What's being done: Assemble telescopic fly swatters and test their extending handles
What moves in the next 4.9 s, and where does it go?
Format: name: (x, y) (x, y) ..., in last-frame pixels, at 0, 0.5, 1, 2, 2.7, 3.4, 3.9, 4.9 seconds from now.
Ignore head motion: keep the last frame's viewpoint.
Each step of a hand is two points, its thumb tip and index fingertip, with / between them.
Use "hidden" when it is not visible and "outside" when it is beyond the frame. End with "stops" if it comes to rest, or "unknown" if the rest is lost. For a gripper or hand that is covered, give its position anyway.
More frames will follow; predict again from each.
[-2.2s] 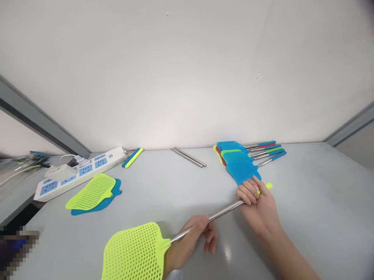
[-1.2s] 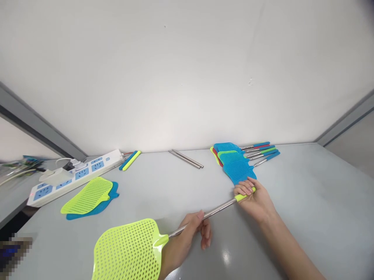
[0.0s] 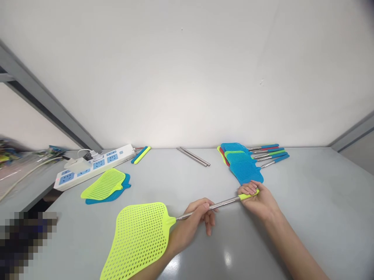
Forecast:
lime green telescopic fly swatter: (174, 220) (171, 217) (179, 222) (176, 228) (178, 226) (180, 228) (188, 226) (214, 191)
left hand: (207, 203)/(216, 215) (195, 195)/(210, 210) (206, 206)/(216, 225) (203, 206)/(221, 235) (205, 206)/(224, 227) (207, 206)/(228, 213) (211, 205)/(226, 216) (189, 192)/(197, 190)
right hand: (249, 182)/(257, 190) (247, 182)/(256, 190) (255, 176)/(263, 185) (250, 180)/(255, 193) (246, 182)/(249, 196) (242, 184)/(246, 198) (244, 179)/(250, 190) (277, 172)/(278, 183)

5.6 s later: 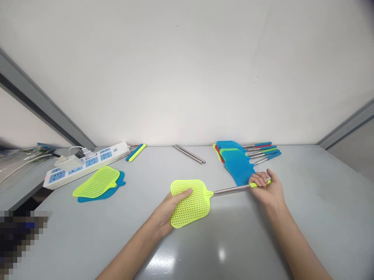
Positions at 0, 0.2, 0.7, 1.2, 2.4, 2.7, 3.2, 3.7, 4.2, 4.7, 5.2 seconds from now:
left hand: (192, 190)/(196, 189) (194, 191)/(197, 189) (189, 188)/(185, 184) (191, 190)/(194, 188) (193, 191)/(194, 189) (194, 191)/(195, 188) (192, 192)/(194, 188) (193, 193)/(195, 188) stops
right hand: (265, 170)/(269, 180) (264, 172)/(268, 181) (262, 175)/(268, 183) (262, 176)/(268, 183) (262, 173)/(267, 185) (257, 175)/(262, 186) (253, 178)/(259, 188) (251, 178)/(257, 189) stops

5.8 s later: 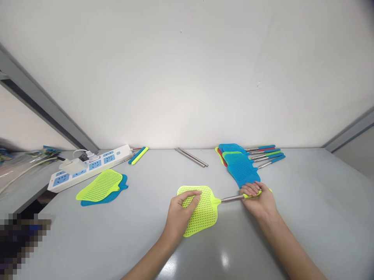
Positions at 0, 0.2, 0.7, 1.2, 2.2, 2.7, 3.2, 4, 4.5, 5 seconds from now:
left hand: (199, 196)/(202, 193) (199, 196)/(202, 194) (198, 196)/(198, 198) (195, 193)/(194, 199) (193, 193)/(190, 199) (192, 191)/(188, 196) (190, 190)/(188, 196) (205, 205)/(200, 195) (204, 206)/(201, 197) (203, 205)/(201, 193)

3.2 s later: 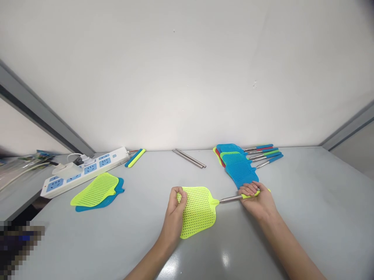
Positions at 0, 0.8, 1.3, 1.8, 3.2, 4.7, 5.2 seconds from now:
lime green telescopic fly swatter: (217, 202) (224, 205) (222, 207) (223, 204) (209, 193) (212, 192) (209, 190)
left hand: (187, 193)/(186, 199) (203, 208)/(197, 197) (202, 210)/(199, 200) (200, 208)/(198, 196) (187, 193)/(183, 181) (189, 195)/(184, 182) (186, 192)/(184, 183)
right hand: (251, 182)/(258, 191) (254, 183)/(262, 191) (253, 185)/(262, 194) (252, 183)/(261, 191) (230, 180)/(220, 184) (225, 184)/(219, 186) (245, 179)/(239, 168)

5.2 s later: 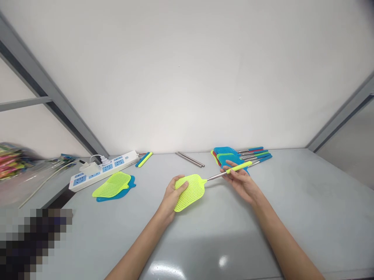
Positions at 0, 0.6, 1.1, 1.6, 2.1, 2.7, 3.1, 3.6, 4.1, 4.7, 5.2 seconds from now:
lime green telescopic fly swatter: (206, 180) (205, 181) (208, 179) (213, 171) (204, 177) (203, 177) (218, 177) (216, 176) (271, 169) (251, 165) (253, 167)
left hand: (187, 182)/(186, 177) (188, 183)/(184, 176) (187, 180)/(182, 172) (182, 176)/(185, 172) (181, 177)/(184, 173) (181, 178)/(182, 174) (195, 184)/(200, 182) (200, 189)/(203, 199) (194, 187)/(199, 188) stops
right hand: (233, 169)/(229, 163) (230, 171)/(228, 169) (232, 170)/(230, 169) (237, 171)/(238, 167) (230, 172)/(227, 169) (231, 169)/(229, 171) (241, 164)/(238, 165) (215, 181)/(211, 176) (266, 171)/(267, 171) (250, 168)/(253, 163) unknown

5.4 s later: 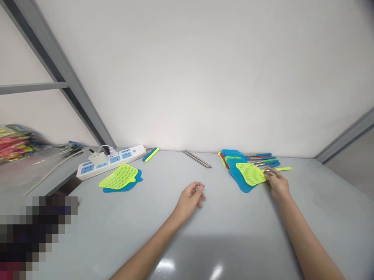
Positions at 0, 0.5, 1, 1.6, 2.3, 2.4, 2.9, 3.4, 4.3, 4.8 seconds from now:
lime green telescopic fly swatter: (262, 173) (256, 174) (255, 172) (253, 169) (252, 170) (253, 171) stops
left hand: (203, 186)/(205, 188) (203, 187)/(206, 189) (202, 187)/(206, 189) (203, 187)/(206, 190) (201, 186)/(205, 190) (201, 186)/(205, 190) (200, 185)/(204, 190) (189, 178)/(192, 178) (157, 172)/(143, 172) (158, 173)/(141, 175)
right hand: (264, 174)/(265, 167) (258, 180)/(258, 170) (259, 170)/(265, 167) (258, 168)/(260, 168) (260, 170)/(259, 167) (260, 171)/(259, 168) (261, 171)/(259, 167) (225, 174)/(220, 173) (229, 177)/(224, 177) (229, 177)/(224, 177)

